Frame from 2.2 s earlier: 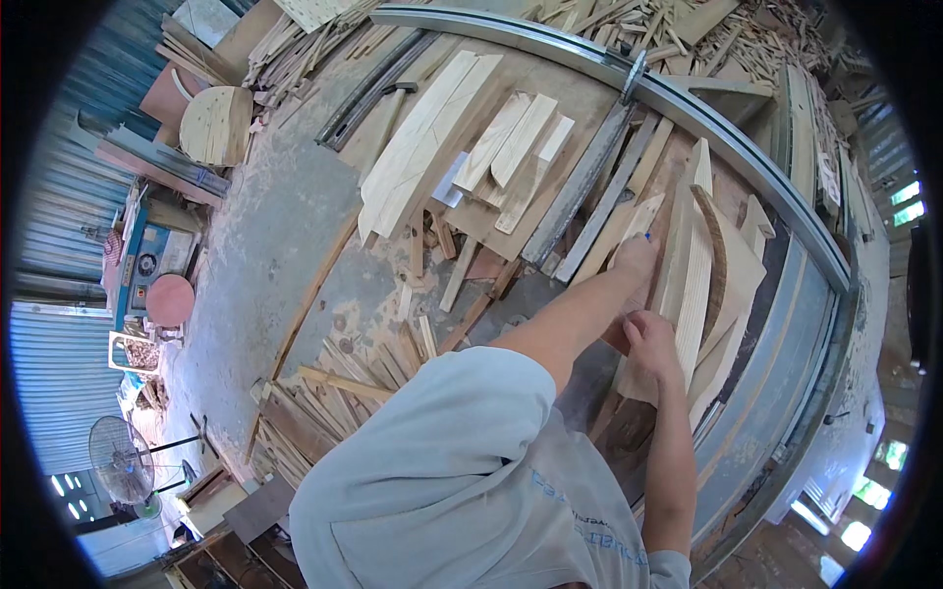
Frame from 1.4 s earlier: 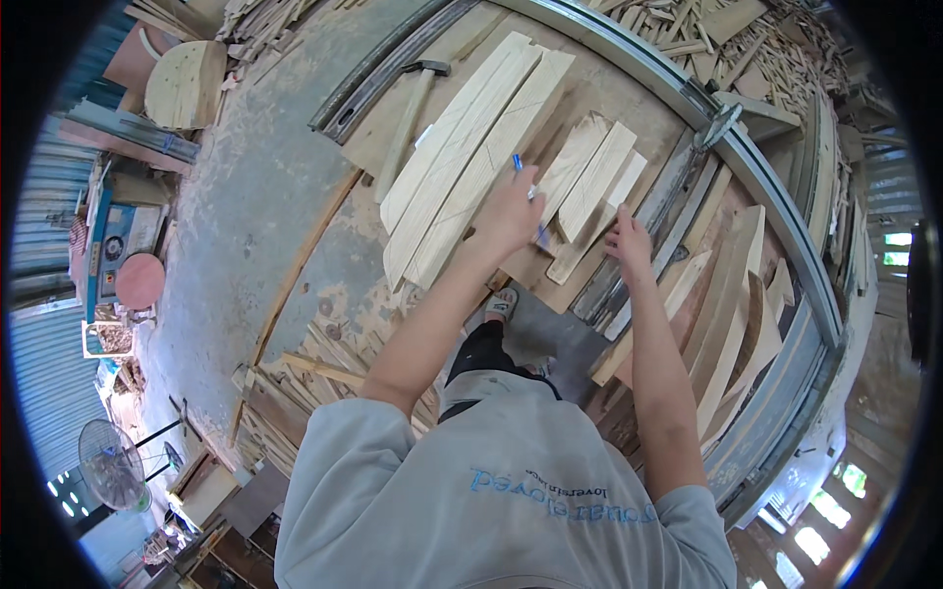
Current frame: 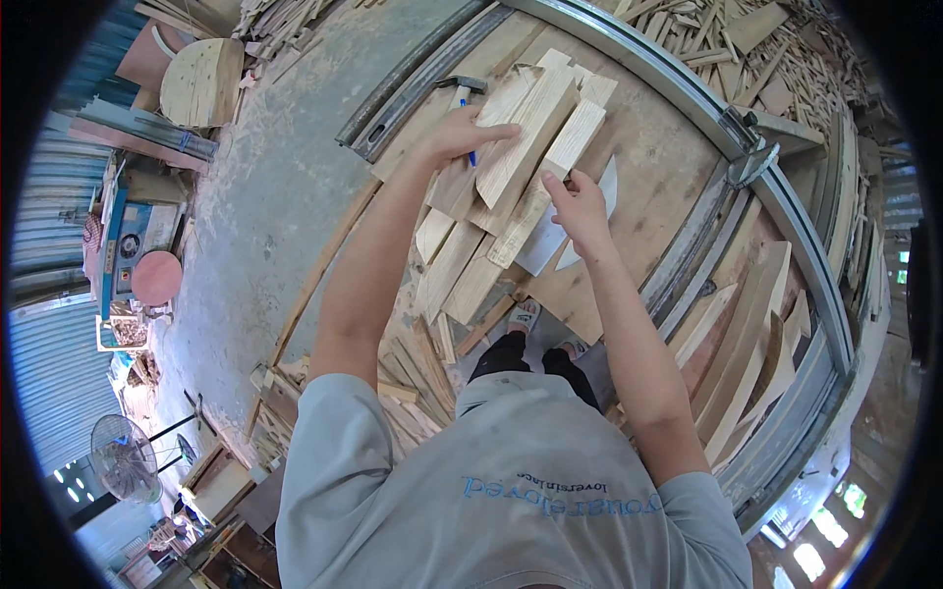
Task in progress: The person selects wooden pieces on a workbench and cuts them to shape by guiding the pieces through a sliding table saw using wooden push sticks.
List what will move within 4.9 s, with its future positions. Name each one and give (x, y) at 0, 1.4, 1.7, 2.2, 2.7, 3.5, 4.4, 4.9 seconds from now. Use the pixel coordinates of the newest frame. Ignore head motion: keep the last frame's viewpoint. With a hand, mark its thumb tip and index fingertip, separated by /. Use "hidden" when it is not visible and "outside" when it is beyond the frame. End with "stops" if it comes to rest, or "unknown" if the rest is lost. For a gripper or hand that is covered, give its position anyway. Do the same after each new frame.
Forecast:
blue pen: (470, 147) hidden (459, 124) (455, 101) (451, 141) (549, 213) (511, 211) (543, 206)
pair of short angled wood blocks: (517, 130) (481, 139) (486, 133) (487, 134) (504, 148) (491, 131) stops
curved gray-white template: (601, 203) (601, 203) (601, 203) (601, 203) (601, 203) (602, 205) (568, 194) (563, 177)
left hand: (523, 136)/(506, 123) (479, 131)/(483, 127) (495, 131)/(470, 99) (493, 98)/(479, 95) (488, 142)/(472, 120) (561, 229)/(559, 220) (521, 244)/(530, 240) (549, 240)/(551, 214)
right hand: (542, 179)/(548, 183) (580, 245)/(585, 238) (596, 258)/(598, 253) (609, 271)/(608, 268) (527, 192)/(528, 184) (583, 236)/(597, 229) (564, 212)/(559, 217) (698, 329)/(704, 336)

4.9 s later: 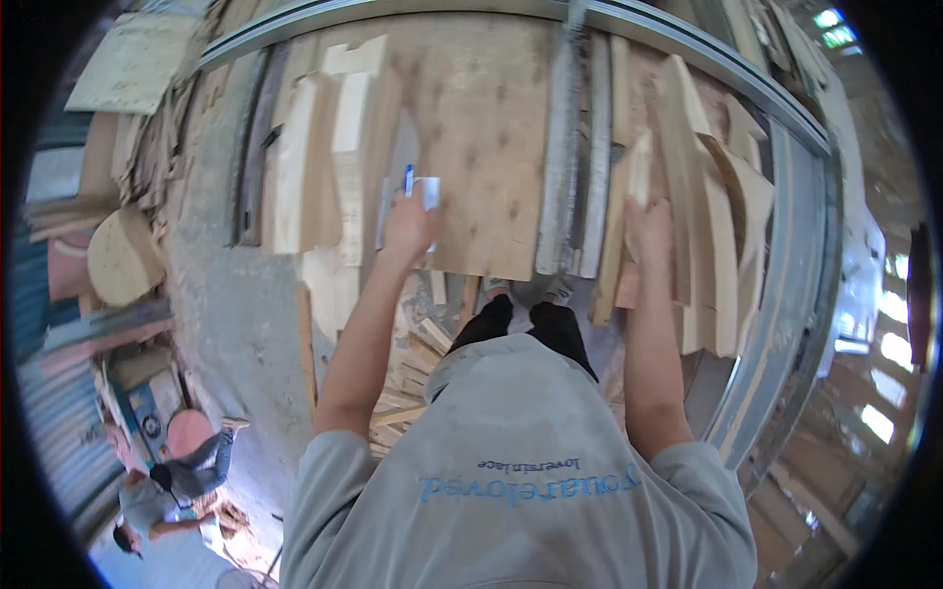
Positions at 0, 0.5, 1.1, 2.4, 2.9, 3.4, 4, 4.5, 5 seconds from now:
blue pen: (408, 183) (403, 193) (425, 161) hidden hidden hidden hidden (429, 173) (429, 173)
white paper slip: (424, 203) (423, 212) (417, 224) stops
thin pointed wood piece: (639, 180) (522, 170) (417, 135) hidden hidden hidden hidden hidden hidden
curved triangular wooden push block: (746, 199) (746, 199) (746, 199) (716, 181) (787, 254) (613, 469) (529, 458) (539, 489) (542, 485)
left hand: (433, 209)/(422, 185) (410, 224)/(411, 204) (432, 192)/(433, 170) (736, 152)/(716, 144) (795, 217)/(774, 188) (581, 452)/(563, 373) (534, 444)/(531, 444) (534, 473)/(546, 476) (534, 471)/(548, 469)
right hand: (638, 199)/(652, 201) (526, 175)/(525, 183) (584, 272)/(585, 269) (684, 461)/(682, 458) (636, 483)/(637, 480) (616, 467)/(617, 462) (624, 476)/(623, 473) (639, 450)/(638, 441) (639, 446)/(637, 438)

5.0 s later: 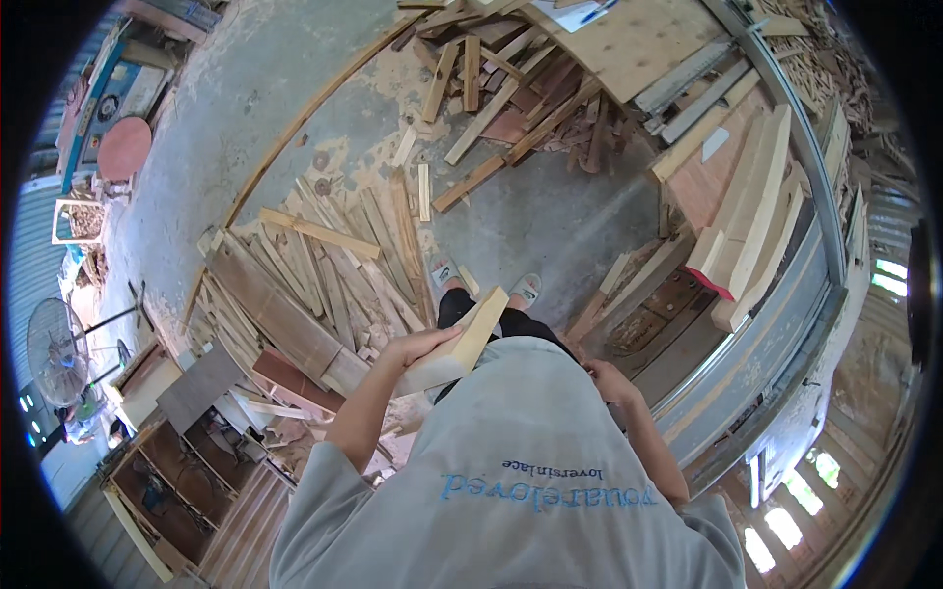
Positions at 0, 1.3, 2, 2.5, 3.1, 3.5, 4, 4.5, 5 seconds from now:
curved triangular wooden push block: (457, 348) (418, 371) (446, 377) (449, 328) (486, 268) (480, 277) (453, 291) (480, 307) (482, 291)
left hand: (456, 326)/(465, 344) (415, 341)/(434, 365) (434, 346)/(458, 355) (434, 308)/(456, 324) (476, 252)/(469, 282) (470, 259)/(471, 288) (440, 280)/(448, 301) (463, 295)/(472, 319) (467, 282)/(483, 301)
right hand: (581, 378)/(579, 371) (535, 397)/(542, 388) (569, 374)/(569, 360) (571, 317)/(580, 313) (563, 227)/(569, 226) (557, 226)/(561, 228) (531, 249)/(537, 251) (517, 276)/(523, 279) (510, 252)/(518, 255)

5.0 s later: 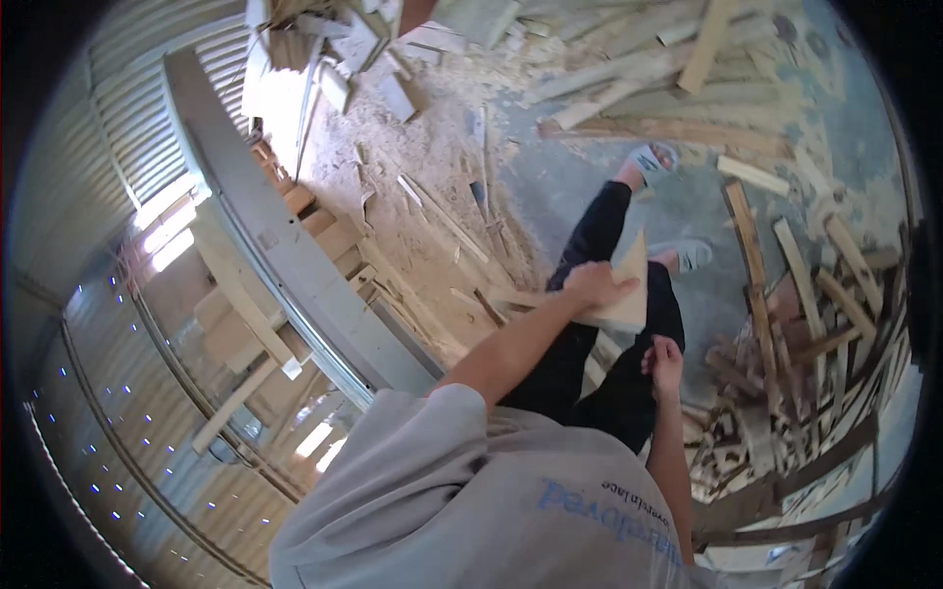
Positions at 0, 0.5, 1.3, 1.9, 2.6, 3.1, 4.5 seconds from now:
curved triangular wooden push block: (619, 294) (593, 265) (535, 207) (528, 192) (538, 166) (552, 181) (690, 271)
pale wooden stick: hidden hidden hidden hidden outside outside (635, 494)
left hand: (637, 283)/(605, 278) (598, 259)/(573, 260) (536, 212)/(522, 213) (520, 199)/(510, 201) (525, 165)/(522, 180) (545, 186)/(532, 188) (720, 304)/(706, 235)
right hand: (658, 337)/(652, 341) (715, 329)/(711, 341) (604, 5)/(608, 10) (591, 7)/(597, 11) outside (652, 1)/(657, 1) (562, 467)/(557, 460)

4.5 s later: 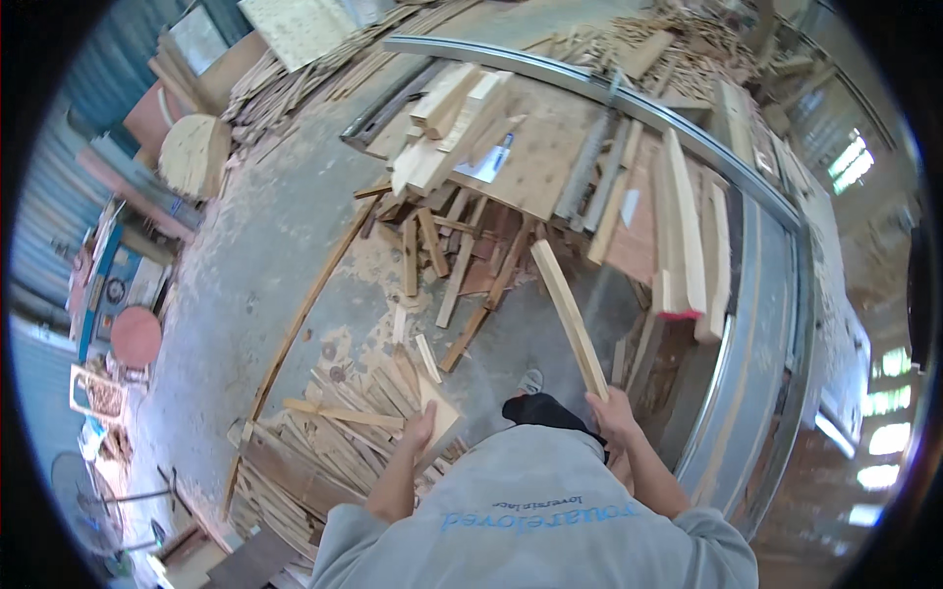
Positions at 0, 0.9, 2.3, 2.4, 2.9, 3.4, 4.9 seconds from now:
curved triangular wooden push block: (435, 417) (409, 371) (426, 303) (452, 311) (508, 332) (502, 313) (459, 435)
pale wooden stick: (570, 324) (567, 255) (538, 480) (537, 510) (500, 520) (474, 502) hidden
left hand: (427, 403)/(423, 414) (399, 354)/(400, 376) (441, 298)/(431, 315) (465, 306)/(450, 320) (531, 332)/(509, 332) (532, 317)/(515, 301) (488, 440)/(453, 429)
right hand: (588, 396)/(591, 400) (579, 329)/(581, 339) (507, 491)/(495, 506) (509, 507)/(493, 518) (470, 512)/(452, 519) (448, 496)/(424, 494) (441, 521)/(434, 524)

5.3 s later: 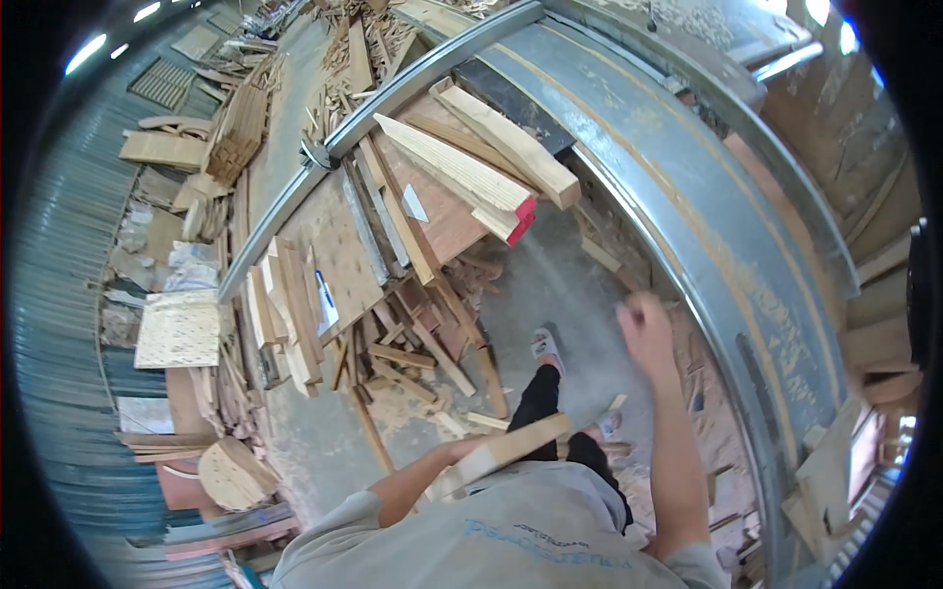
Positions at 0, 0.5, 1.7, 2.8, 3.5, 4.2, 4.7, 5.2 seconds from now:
curved triangular wooden push block: (501, 452) (425, 327) (428, 176) (427, 162) (424, 172) (446, 138) (613, 65) (615, 72)
long notched wood beam: (508, 140) (515, 130) (459, 172) stops
long brown striped push stick: (471, 144) (471, 144) (471, 144) (489, 148) (552, 172) (637, 137) (697, 98) (703, 126)
left hand: (502, 434)/(512, 439) (413, 325)/(442, 324) (428, 178)/(404, 179) (436, 172)/(412, 172) (443, 212)/(402, 175) (469, 162)/(427, 141) (612, 86)/(590, 58) (559, 112)/(540, 104)
right hand: (624, 322)/(635, 317) (552, 174)/(567, 160) (607, 233)/(603, 234) (545, 194)/(555, 176) (639, 251)/(650, 252) (690, 253)/(694, 249) (737, 232)/(736, 218) (765, 248)/(763, 238)

